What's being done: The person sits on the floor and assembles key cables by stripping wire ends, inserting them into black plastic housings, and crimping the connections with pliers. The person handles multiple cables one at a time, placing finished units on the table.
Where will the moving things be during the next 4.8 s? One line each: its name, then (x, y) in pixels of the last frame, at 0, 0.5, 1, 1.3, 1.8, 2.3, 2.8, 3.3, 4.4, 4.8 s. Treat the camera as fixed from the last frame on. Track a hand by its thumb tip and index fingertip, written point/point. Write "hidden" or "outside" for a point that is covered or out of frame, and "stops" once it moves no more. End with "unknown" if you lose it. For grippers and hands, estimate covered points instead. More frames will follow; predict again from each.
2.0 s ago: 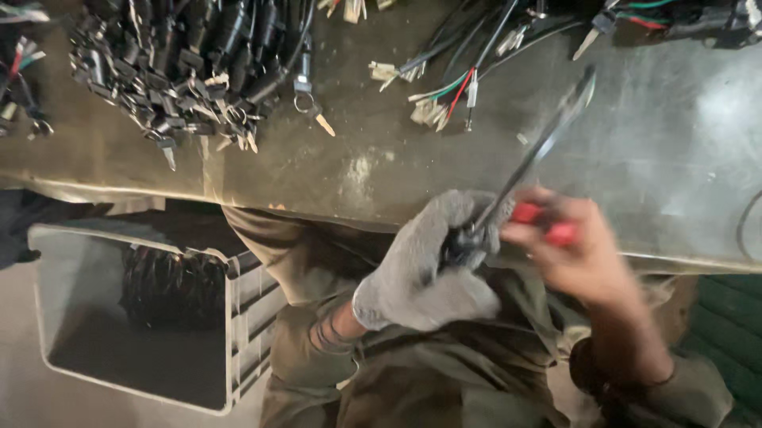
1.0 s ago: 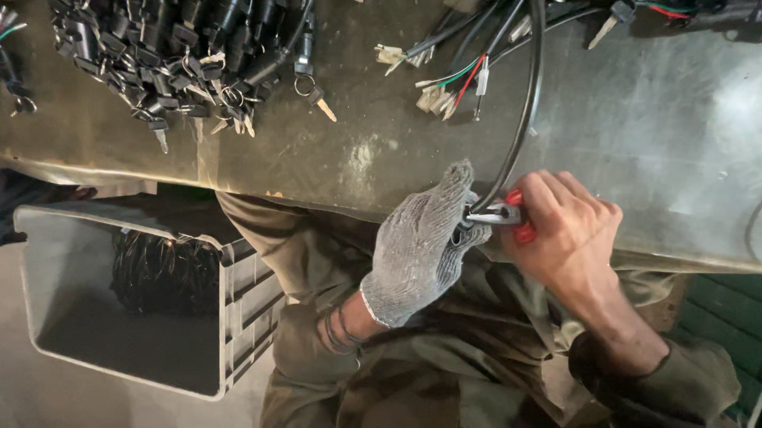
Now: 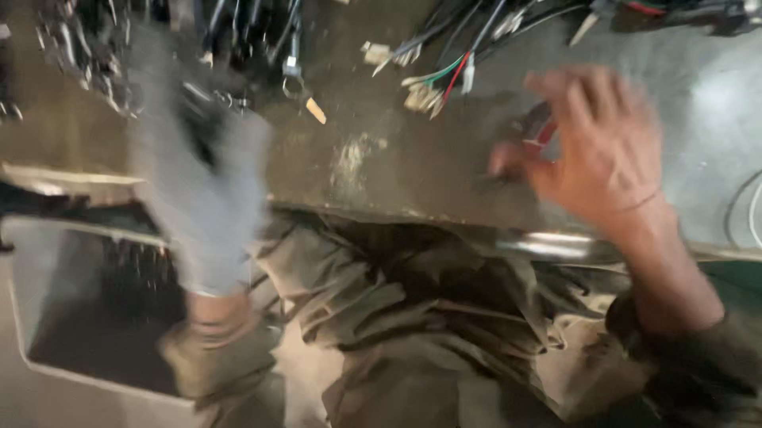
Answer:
black key switch cable: hidden hidden hidden (441, 180) (461, 193) (589, 277) (451, 177) (446, 219) (421, 208) (444, 172)
left hand: (230, 115)/(200, 92) (41, 117)/outside (427, 178)/(410, 95) (342, 71)/(403, 53) (417, 150)/(471, 154) (526, 291)/(539, 264) (457, 186)/(449, 159) (465, 227)/(454, 201) (454, 220)/(454, 194) (449, 215)/(442, 181)

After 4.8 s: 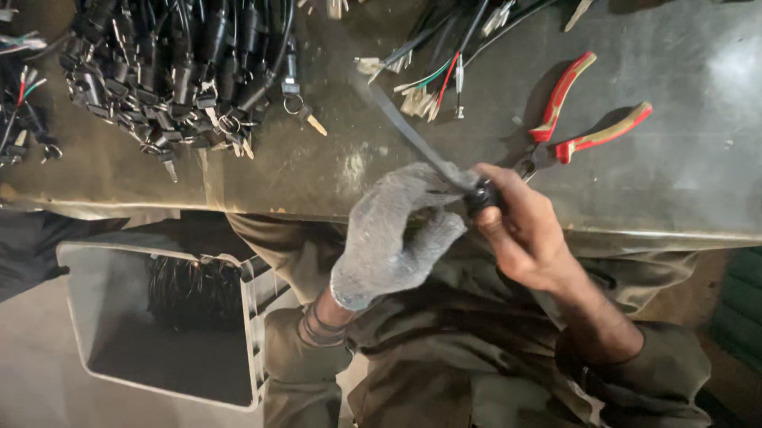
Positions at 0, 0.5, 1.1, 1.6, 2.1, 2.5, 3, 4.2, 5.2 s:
red-handled pliers: (555, 140) (555, 140) (555, 140) (559, 143) (534, 203) (527, 208) (515, 205) (565, 127) (565, 127)
black key switch cable: (446, 174) (472, 185) (455, 175) (477, 159) (510, 201) (519, 205) (501, 175) hidden hidden
left hand: (453, 217)/(443, 184) (474, 249)/(491, 211) (480, 230)/(485, 197) (451, 211)/(457, 181) (508, 266)/(494, 183) (506, 271)/(480, 176) (485, 229)/(457, 163) (315, 156)/(271, 104) (475, 212)/(468, 160)
right hand: (478, 210)/(471, 181) (487, 233)/(460, 217) (503, 219)/(493, 187) (561, 176)/(576, 107) (519, 208)/(514, 185) (495, 196)/(521, 185) (494, 194)/(528, 195) outside (513, 196)/(517, 171)

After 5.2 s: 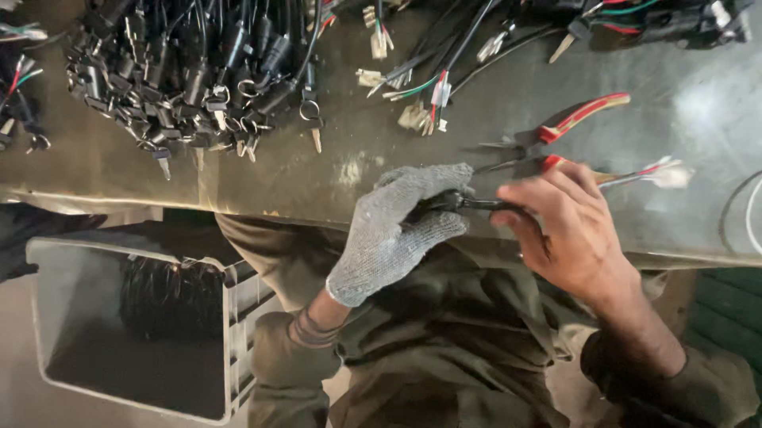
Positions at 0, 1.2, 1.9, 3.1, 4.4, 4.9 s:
black key switch cable: (482, 204) (477, 224) (487, 222) (509, 246) (431, 242) (432, 232)
left hand: (464, 224)/(460, 174) (462, 249)/(472, 201) (458, 249)/(467, 198) (446, 277)/(430, 259) (477, 248)/(467, 222) (473, 248)/(457, 221)
right hand: (499, 211)/(504, 188) (493, 229)/(497, 217) (489, 236)/(501, 217) (606, 215)/(627, 193) (495, 226)/(492, 198) (484, 231)/(479, 206)

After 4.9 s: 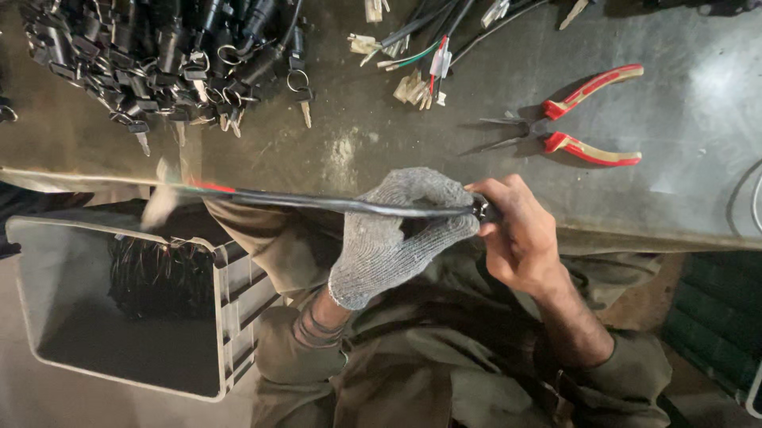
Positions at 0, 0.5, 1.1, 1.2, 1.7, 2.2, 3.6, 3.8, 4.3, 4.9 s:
red-handled pliers: (554, 127) (554, 127) (554, 127) (554, 127) (554, 127) (541, 203) (520, 212) (533, 214) (521, 209) (532, 218)
black key switch cable: (429, 213) (451, 187) (430, 185) (449, 172) (439, 137) (511, 193) (502, 182) (523, 201) (511, 174) (526, 198)
left hand: (471, 230)/(455, 202) (468, 227)/(476, 200) (461, 240)/(464, 221) (465, 229)/(467, 214) (443, 181)/(447, 157) (499, 254)/(476, 180) (495, 235)/(471, 165) (512, 266)/(490, 181) (498, 223)/(484, 164) (504, 271)/(506, 190)
right hand: (482, 212)/(478, 186) (480, 224)/(470, 225) (458, 228)/(438, 211) (461, 217)/(453, 190) (511, 177)/(553, 103) (510, 206)/(519, 187) (511, 210)/(523, 193) (511, 211)/(522, 188) (513, 212)/(524, 196) (476, 188)/(504, 184)

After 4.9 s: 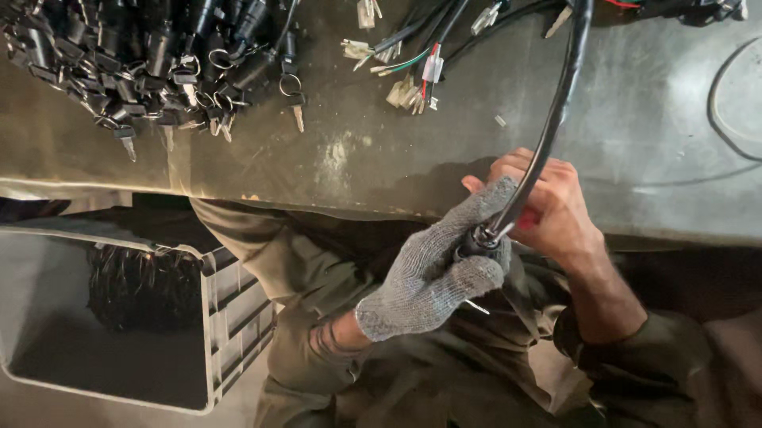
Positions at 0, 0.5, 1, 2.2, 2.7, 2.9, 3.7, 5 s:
red-handled pliers: (524, 219) (532, 125) stops
black key switch cable: (518, 200) (117, 57) hidden hidden hidden hidden hidden hidden
black key switch cable: hidden hidden (517, 162) (447, 191) (551, 200) (539, 158) (415, 167) (419, 188)
left hand: (498, 272)/(498, 192) (172, 74)/(60, 8) (476, 178)/(498, 127) (425, 160)/(435, 156) (495, 243)/(520, 198) (470, 198)/(488, 176) (453, 194)/(424, 156) (443, 216)/(436, 183)
right hand: (467, 191)/(494, 187) (535, 26)/outside (499, 177)/(534, 118) (449, 205)/(459, 172) (703, 129)/(663, 114) (760, 47)/outside (472, 194)/(474, 162) (459, 210)/(454, 186)

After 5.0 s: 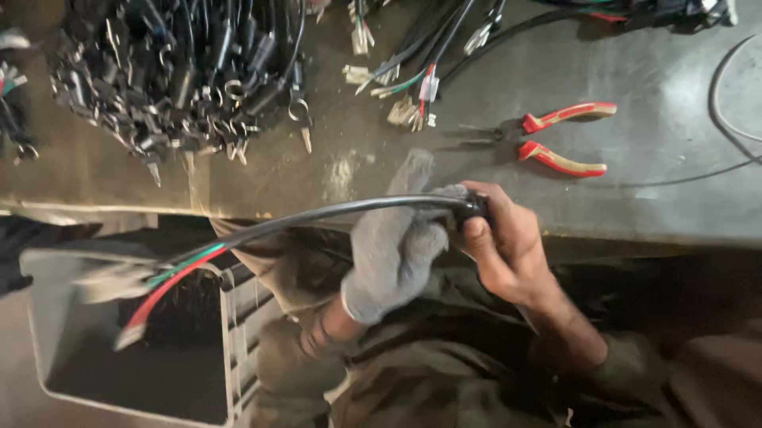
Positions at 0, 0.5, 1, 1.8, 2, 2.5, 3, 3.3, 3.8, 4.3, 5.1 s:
red-handled pliers: (530, 137) (530, 137) (530, 137) (530, 137) (530, 137) (530, 137) (530, 137) (530, 137) (505, 218) (494, 221) (494, 226)
black key switch cable: (423, 201) (408, 210) (392, 193) (394, 259) (392, 259) (407, 200) (440, 168) (436, 161) (484, 215) (490, 219) (483, 207)
left hand: (447, 227)/(438, 195) (447, 227)/(457, 197) (430, 216)/(428, 195) (434, 277)/(450, 238) (432, 283)/(449, 241) (434, 242)/(442, 228) (452, 222)/(440, 169) (434, 218)/(431, 179) (475, 265)/(447, 182) (468, 282)/(453, 186) (456, 242)/(441, 185)
right hand: (464, 221)/(458, 198) (452, 222)/(437, 220) (433, 213)/(437, 218) (457, 261)/(467, 278) (454, 257)/(452, 271) (451, 237)/(428, 246) (468, 209)/(473, 186) (513, 172)/(565, 112) (484, 227)/(484, 205) (463, 219)/(505, 213) (471, 215)/(498, 207)

